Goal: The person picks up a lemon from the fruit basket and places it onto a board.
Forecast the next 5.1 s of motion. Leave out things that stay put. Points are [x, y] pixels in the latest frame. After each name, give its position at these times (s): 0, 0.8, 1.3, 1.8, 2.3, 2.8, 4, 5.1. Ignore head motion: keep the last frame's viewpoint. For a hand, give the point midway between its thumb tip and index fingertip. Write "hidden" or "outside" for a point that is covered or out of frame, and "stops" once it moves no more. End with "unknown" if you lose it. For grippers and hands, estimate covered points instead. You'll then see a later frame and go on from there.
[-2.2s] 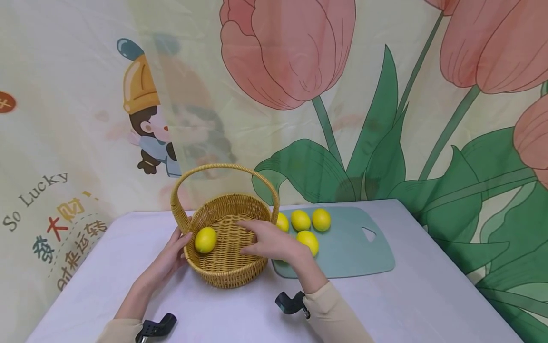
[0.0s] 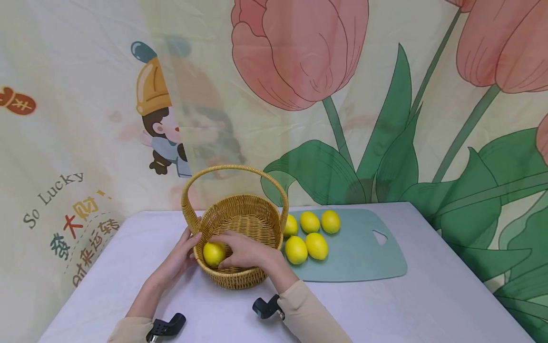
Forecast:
yellow lemon: [215, 252] [218, 259] [218, 260] [219, 255] [223, 253] [231, 251] [260, 244] [295, 237]
right hand: [211, 255] [211, 261] [213, 263] [213, 258] [216, 255] [223, 254] [254, 245] [291, 239]

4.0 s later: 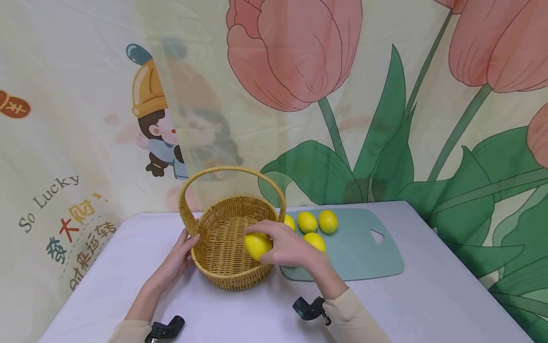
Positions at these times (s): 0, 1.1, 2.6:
yellow lemon: [258, 245] [293, 237] [335, 242]
right hand: [252, 246] [289, 239] [332, 243]

